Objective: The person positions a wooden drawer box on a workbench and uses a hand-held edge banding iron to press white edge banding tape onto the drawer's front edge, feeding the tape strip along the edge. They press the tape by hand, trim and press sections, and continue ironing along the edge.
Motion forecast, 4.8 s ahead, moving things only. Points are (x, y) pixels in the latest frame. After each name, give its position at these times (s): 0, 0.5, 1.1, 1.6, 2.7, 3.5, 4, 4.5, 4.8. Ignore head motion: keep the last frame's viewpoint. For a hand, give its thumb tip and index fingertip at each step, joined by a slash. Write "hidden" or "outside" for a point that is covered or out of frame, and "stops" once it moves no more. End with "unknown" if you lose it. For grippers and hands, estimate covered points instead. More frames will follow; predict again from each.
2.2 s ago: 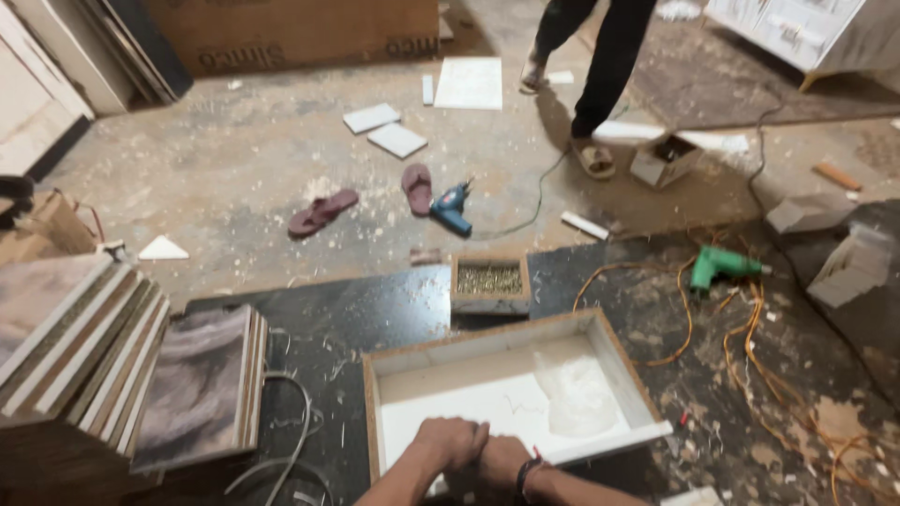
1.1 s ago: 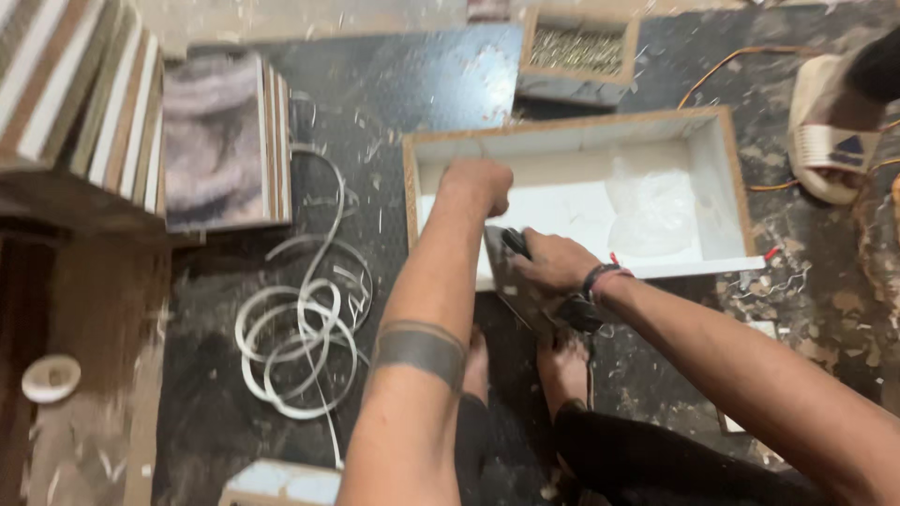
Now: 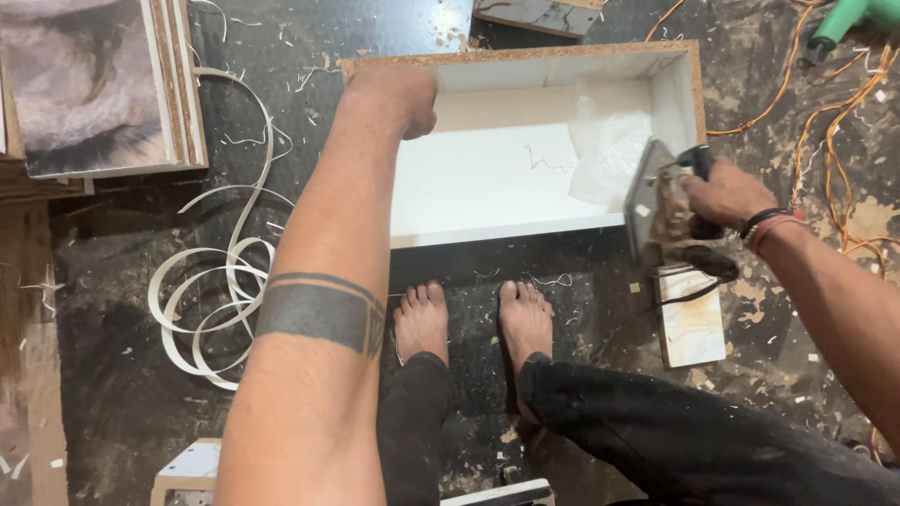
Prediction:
metal iron with black handle: (672, 211) (496, 236) (613, 209) (634, 211) (610, 213) (703, 195) (625, 215) (469, 251) (473, 252)
left hand: (406, 114)/(412, 110) (442, 113)/(446, 107) (414, 118)/(416, 113) (413, 105)/(417, 101) (403, 114)/(408, 107) (383, 97)/(383, 99) (389, 94)/(395, 87) (413, 91)/(414, 92) (393, 106)/(399, 99)
right hand: (677, 175)/(698, 169) (474, 209)/(498, 193) (615, 179)/(605, 168) (639, 176)/(662, 166) (611, 181)/(629, 163) (715, 167)/(757, 154) (632, 184)/(661, 172) (452, 230)/(473, 213) (456, 227)/(473, 212)

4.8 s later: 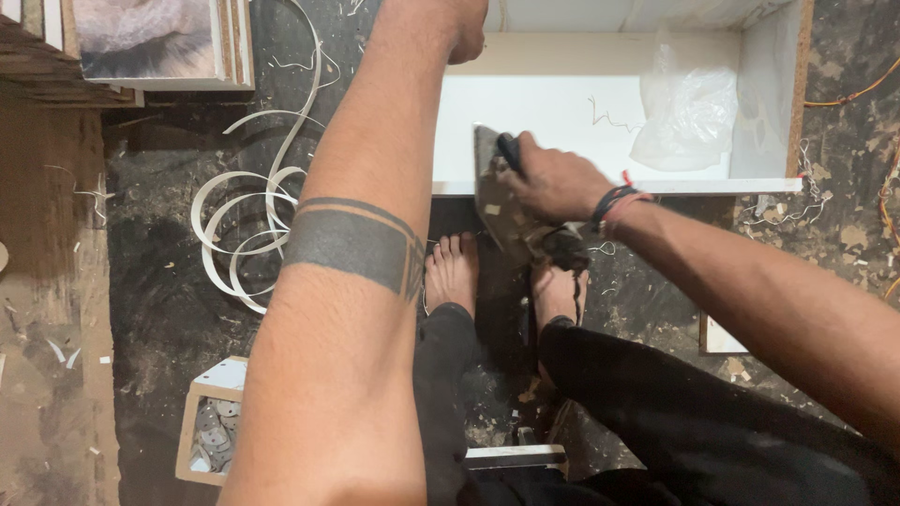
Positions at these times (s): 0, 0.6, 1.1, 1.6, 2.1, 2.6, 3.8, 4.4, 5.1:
white wooden drawer box: (605, 87) (591, 96) (584, 97) (596, 92) (599, 92) (594, 91) (592, 98) (594, 89) (622, 79)
metal iron with black handle: (517, 204) (700, 176) (748, 179) (588, 184) (538, 188) (540, 188) (816, 190) (752, 187) (530, 169)
left hand: (452, 34)/(459, 26) (449, 22)/(461, 13) (446, 23)/(459, 17) (463, 20)/(478, 11) (466, 30)/(475, 24) (453, 31)/(467, 25) (429, 36)/(439, 29) (451, 27)/(455, 25) (454, 23)/(459, 19)
right hand: (504, 174)/(522, 161) (713, 147)/(714, 135) (767, 146)/(781, 162) (584, 153)/(594, 143) (525, 160)/(548, 141) (528, 160)/(547, 150) (821, 168)/(886, 138) (752, 161)/(779, 143) (516, 173)/(524, 154)

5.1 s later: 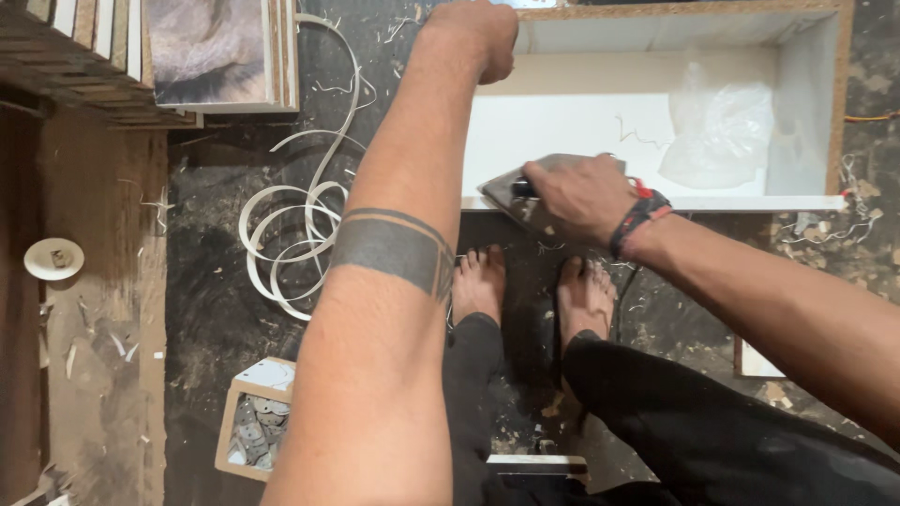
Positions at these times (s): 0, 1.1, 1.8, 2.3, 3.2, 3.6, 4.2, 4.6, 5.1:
white wooden drawer box: (644, 110) (630, 124) (629, 121) (599, 124) (608, 122) (611, 136) (617, 127) (631, 135) (619, 131)
metal iron with black handle: (551, 197) (510, 197) (569, 206) (773, 228) (809, 317) stops
left hand: (482, 60)/(487, 55) (480, 82)/(488, 76) (500, 67)/(508, 63) (518, 86)/(525, 83) (537, 222)/(538, 207) (531, 231)/(518, 208) (500, 201)/(485, 191) (636, 201)/(612, 189) (480, 180)/(473, 177)
right hand: (539, 199)/(546, 180) (485, 205)/(474, 181) (570, 208)/(569, 181) (779, 194)/(816, 187) (802, 249)/(823, 243) (681, 181)/(689, 194) (604, 199)/(603, 197) (668, 186)/(671, 197) (565, 192)/(562, 188)

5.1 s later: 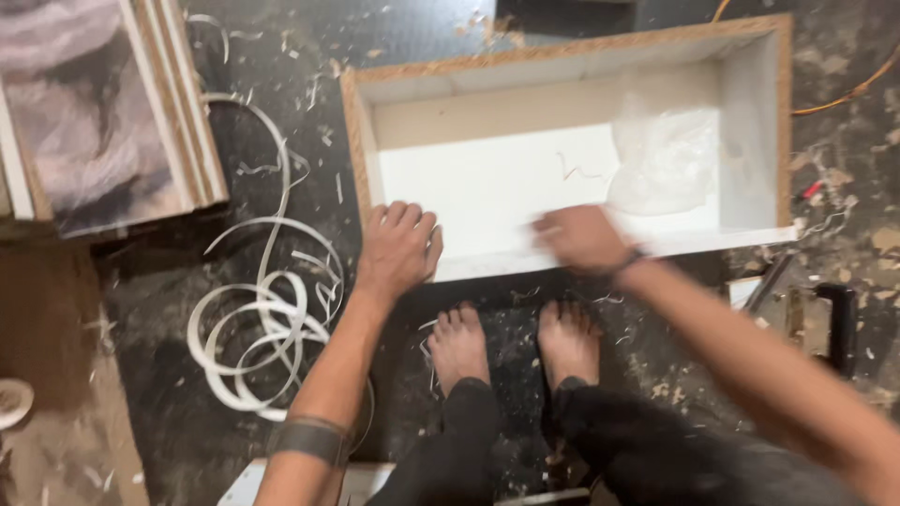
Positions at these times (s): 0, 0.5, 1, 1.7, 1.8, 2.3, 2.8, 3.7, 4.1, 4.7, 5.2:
white wooden drawer box: (574, 157) (554, 159) (553, 160) (564, 156) (560, 157) (554, 158) (556, 156) (554, 159) (548, 162) stops
left hand: (437, 233)/(428, 230) (420, 229)/(416, 228) (516, 229)/(500, 227) (507, 230)/(489, 194) (515, 230)/(508, 208) (467, 238)/(447, 220) (465, 234)/(453, 239) (460, 230)/(441, 238) (507, 225)/(479, 234) (512, 226)/(485, 238) (512, 224)/(490, 239)
right hand: (528, 230)/(526, 221) (636, 204)/(641, 210) (526, 217)/(532, 218) (531, 225)/(531, 203) (508, 215)/(519, 210) (663, 172)/(668, 180) (629, 199)/(631, 192) (627, 181)/(671, 122) (547, 219)/(551, 171) (775, 178)/(759, 189) (774, 219)/(768, 217)

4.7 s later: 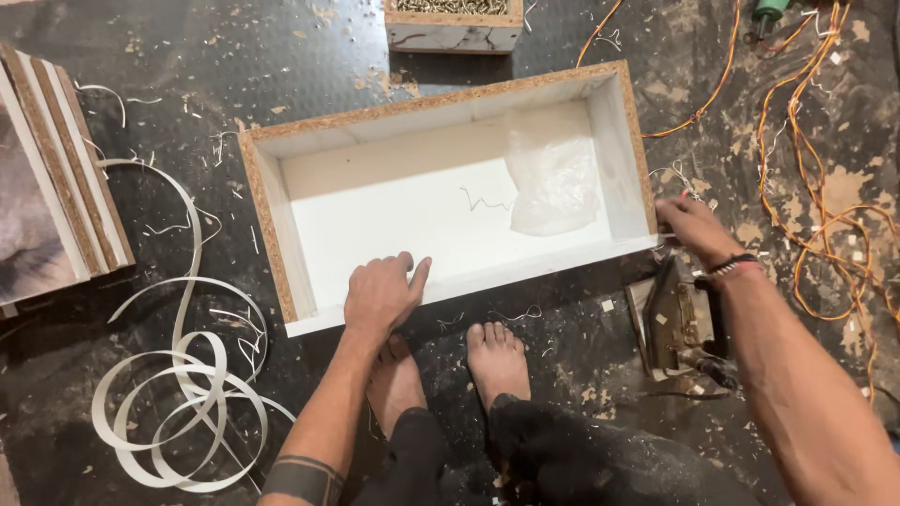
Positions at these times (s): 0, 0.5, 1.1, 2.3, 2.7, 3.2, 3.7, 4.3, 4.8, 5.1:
white wooden drawer box: (453, 200) (450, 201) (452, 199) (352, 143) (350, 155) (387, 257) (387, 258) (465, 233) (548, 56) (545, 34)
left hand: (427, 261)/(406, 275) (426, 259)/(409, 276) (419, 261)/(407, 276) (389, 264)/(316, 253) (365, 301)/(311, 269) (345, 396)/(296, 351) (324, 391)/(277, 346) (375, 349)/(346, 295) (444, 234)/(414, 202) (401, 289)/(386, 268)
right hand: (650, 195)/(642, 205) (656, 230)/(653, 228) (664, 232)/(659, 228) (473, 315)/(481, 308) (457, 294)/(464, 290) (473, 434)/(464, 410) (453, 446)/(436, 421) (484, 428)/(469, 405) (531, 212)/(525, 205) (537, 156)/(524, 137)

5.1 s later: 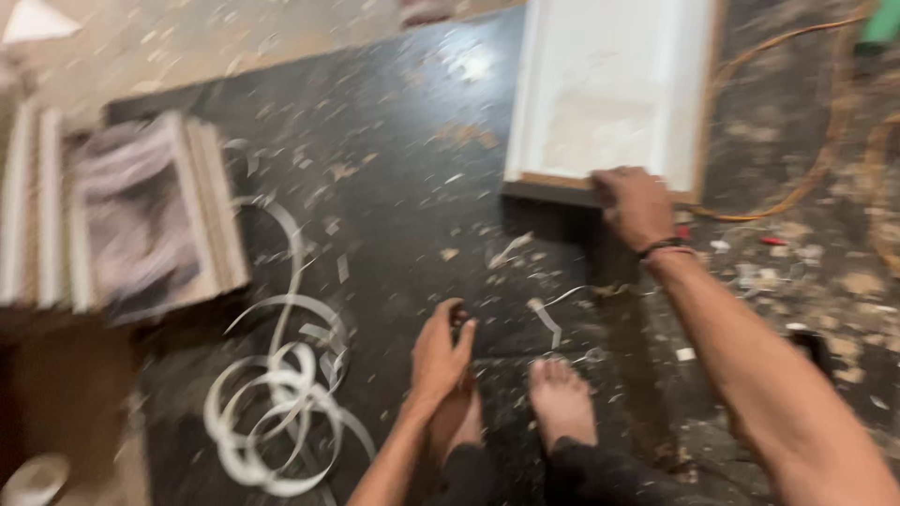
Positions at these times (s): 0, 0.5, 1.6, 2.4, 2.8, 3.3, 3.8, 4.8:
white wooden drawer box: (619, 84) (560, 163) (539, 202) (539, 202) (539, 202) (539, 202) (548, 205) (558, 204)
coiled white edge banding tape: (274, 410) (274, 410) (293, 384) (328, 364) (304, 393) (307, 377) (311, 376) (319, 371)
left hand: (470, 322)/(457, 301) (295, 295)/(273, 279) (463, 370)/(466, 349) (362, 354)/(348, 336) (322, 337)/(313, 329) (507, 320)/(509, 295) (543, 331)/(554, 311) (540, 329)/(547, 309)
right hand: (610, 197)/(596, 179) (586, 288)/(566, 267) (547, 332)/(533, 293) (665, 302)/(670, 297) (660, 298)/(667, 290) (663, 302)/(674, 290) (647, 313)/(665, 295) (643, 318)/(659, 307)

